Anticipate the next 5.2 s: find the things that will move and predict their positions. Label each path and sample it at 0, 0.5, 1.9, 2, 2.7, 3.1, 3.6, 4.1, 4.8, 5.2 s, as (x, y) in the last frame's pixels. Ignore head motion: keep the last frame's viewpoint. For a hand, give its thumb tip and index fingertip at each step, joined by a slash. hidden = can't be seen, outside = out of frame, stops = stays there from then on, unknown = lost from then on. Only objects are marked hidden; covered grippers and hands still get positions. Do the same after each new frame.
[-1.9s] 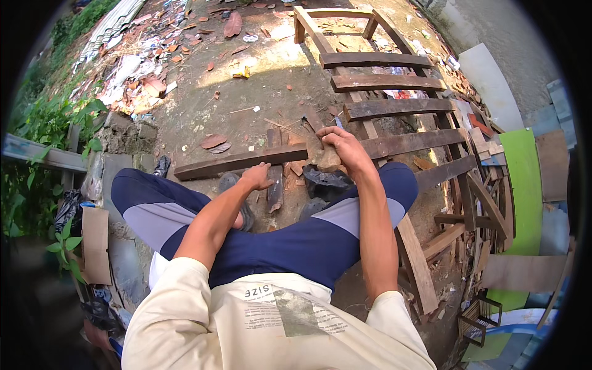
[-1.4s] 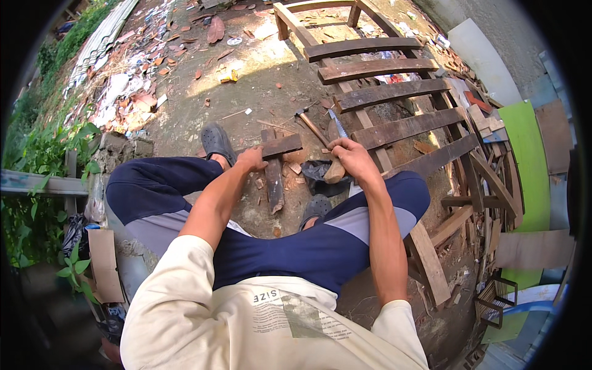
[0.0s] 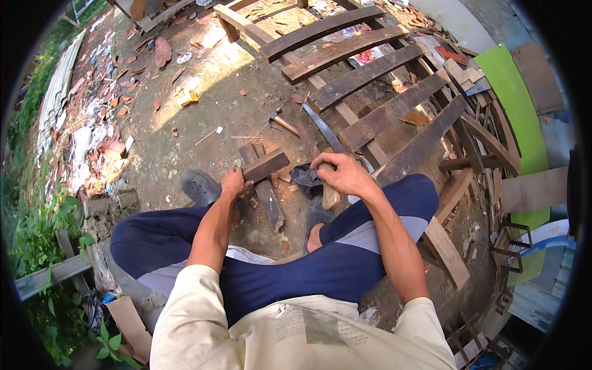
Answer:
long dark wooden plank: (252, 173) (253, 180) (227, 196) stops
machete with wooden handle: (330, 178) (315, 170) (268, 170) (270, 167) (249, 179) (246, 170) (241, 162) (249, 169) stops
claw hammer with wooden handle: (285, 124) (285, 124) (285, 124) (285, 124) (289, 131) (293, 130) (284, 136) (285, 147) stops
left hand: (252, 185)/(240, 171) (254, 188)/(246, 179) (271, 164)/(270, 152) (272, 164)/(272, 154) (255, 165)/(256, 166) (252, 158)/(250, 161) (261, 159)/(257, 157) (264, 170)/(262, 166) stops
right hand: (321, 175)/(316, 169) (322, 168)/(313, 169) (262, 158)/(265, 161) (262, 155)/(264, 157) (308, 145)/(309, 137) (297, 140)/(307, 140) (299, 155)/(310, 162) (291, 164)/(304, 167) stops

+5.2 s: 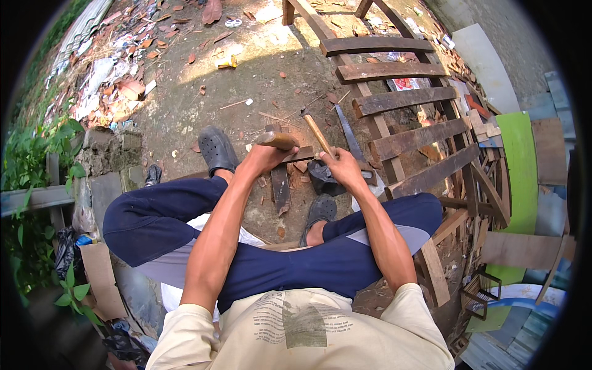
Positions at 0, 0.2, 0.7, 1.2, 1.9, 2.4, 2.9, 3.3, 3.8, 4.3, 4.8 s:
machete with wooden handle: (282, 145) (286, 140) (303, 133) (302, 136) (304, 137) (307, 138) (305, 137) (304, 135) (305, 135) (302, 136) (307, 134)
claw hammer with wooden handle: (319, 136) (324, 131) (333, 145) (337, 154) (366, 141) (377, 153) (337, 152) (334, 156) (370, 136) (385, 150) (391, 152)
left hand: (296, 151)/(293, 146) (298, 148)/(296, 142) (306, 146)/(304, 136) (304, 147)/(305, 138) (304, 147)/(307, 140) (304, 147)/(307, 140) (302, 147)/(306, 140) (302, 146)/(306, 139) (303, 145)/(305, 139) (315, 144)/(304, 142) (316, 142)/(308, 138)
right hand: (322, 153)/(329, 157) (329, 149)/(335, 154) (348, 181)/(340, 187) (348, 194)/(348, 196) (358, 200)/(352, 194) (354, 201)/(354, 196) (348, 191)/(352, 195) (346, 197)/(350, 205) (363, 195)/(359, 207) (367, 210)/(359, 213) (361, 196)/(358, 203)

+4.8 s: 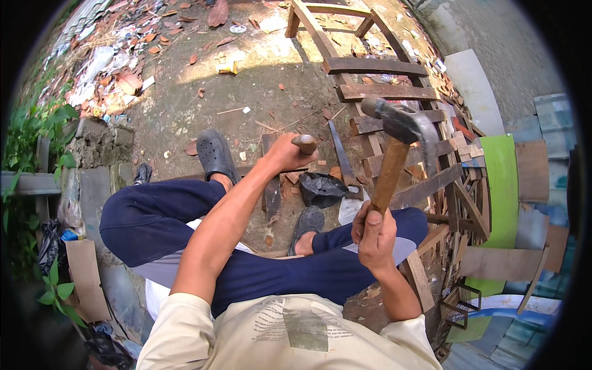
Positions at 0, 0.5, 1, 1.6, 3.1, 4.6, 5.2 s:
machete with wooden handle: (304, 147) (299, 146) (294, 148) (294, 146) (278, 145) (288, 114) (291, 134)
claw hammer with wooden handle: (389, 168) (335, 172) (356, 160) (325, 168) (329, 165) (338, 182) (349, 166)
left hand: (312, 155)/(305, 151) (311, 154)/(302, 151) (306, 151)/(298, 150) (306, 154)/(299, 150) (290, 149)/(285, 145) (300, 103)/(291, 102) (306, 134)/(297, 130)
right hand: (362, 207)/(357, 213) (345, 207)/(347, 216) (354, 205)/(352, 215) (335, 202)/(339, 213) (331, 200)/(333, 207) (338, 203)/(338, 219) (347, 193)/(342, 210)

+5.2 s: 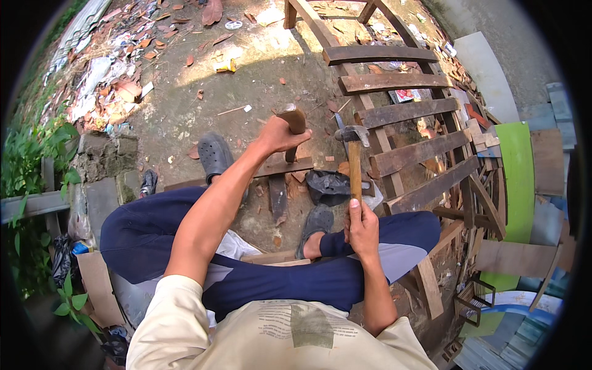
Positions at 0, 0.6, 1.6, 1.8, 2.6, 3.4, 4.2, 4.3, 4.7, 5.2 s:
machete with wooden handle: (293, 134) (306, 138) (304, 137) (311, 139) (298, 126) (309, 135) (309, 130) (304, 125) (286, 113) (273, 116)
claw hammer with wooden handle: (355, 168) (344, 146) (345, 153) (362, 163) (351, 173) (358, 177) (349, 169) (351, 183) (347, 191) (341, 188)
left hand: (309, 133)/(299, 129) (316, 151)/(305, 144) (315, 150)/(306, 141) (316, 153)/(309, 143) (314, 124)/(298, 123) (328, 147)/(305, 138) (329, 135)/(307, 129) (323, 125)/(305, 121) (300, 100)/(287, 106) (285, 100)/(274, 112)
right hand: (353, 200)/(348, 216) (347, 193)/(353, 202) (347, 200)/(351, 210) (341, 203)/(346, 211) (347, 204)/(344, 221) (351, 202)/(343, 218) (349, 202)/(346, 216) (348, 211)/(345, 226) (345, 216)/(343, 229) (339, 213)/(340, 227)

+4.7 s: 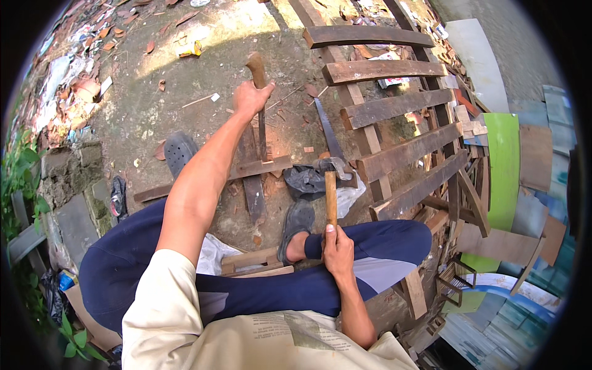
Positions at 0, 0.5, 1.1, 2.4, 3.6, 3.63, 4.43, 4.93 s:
machete with wooden handle: (260, 104) (245, 109) (253, 120) (271, 140) (268, 149) stops
left hand: (276, 88)/(261, 95) (259, 91)/(246, 103) (279, 106)/(261, 112) (291, 128)/(282, 115) (289, 145)/(283, 133) (289, 145)/(283, 133) (292, 144)/(285, 136) (295, 148)/(287, 138)
right hand: (329, 226)/(327, 236) (323, 223)/(324, 234) (313, 216)/(316, 230) (320, 214)/(321, 231) (317, 218)/(318, 233) (317, 218)/(318, 233) unknown

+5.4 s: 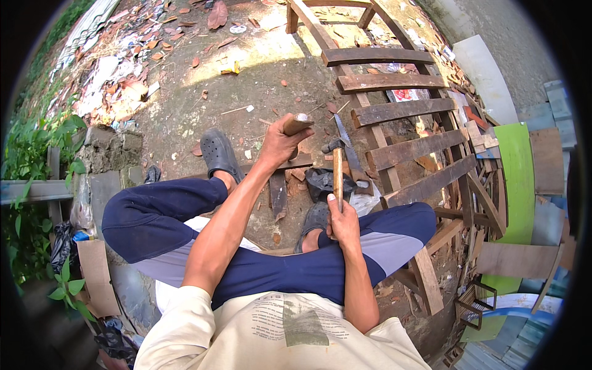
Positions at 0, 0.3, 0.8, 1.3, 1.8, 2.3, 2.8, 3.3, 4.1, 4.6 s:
machete with wooden handle: (293, 133) (294, 133) (292, 133) (299, 141) (293, 136) (293, 138) (294, 140) (310, 143) (298, 138) (304, 141)
claw hammer with wooden handle: (338, 175) (345, 168) (321, 149) (340, 139) (369, 146) (327, 158) (342, 152) (346, 167) (344, 166) (370, 162)
left hand: (313, 131)/(306, 127) (315, 132)/(309, 129) (308, 136)/(302, 138) (313, 147)/(310, 140) (307, 142)/(308, 134) (307, 143)/(306, 134) (306, 144)/(304, 137) (324, 149)/(319, 144) (314, 141)/(306, 143) (319, 148)/(316, 142)
right hand: (329, 196)/(331, 214) (337, 195)/(336, 212) (325, 190)/(339, 196) (335, 187)/(346, 197) (343, 202)/(347, 206) (332, 202)/(343, 209) (334, 201)/(341, 207) (341, 201)/(348, 210) (341, 203)/(344, 214) (354, 211)/(352, 222)

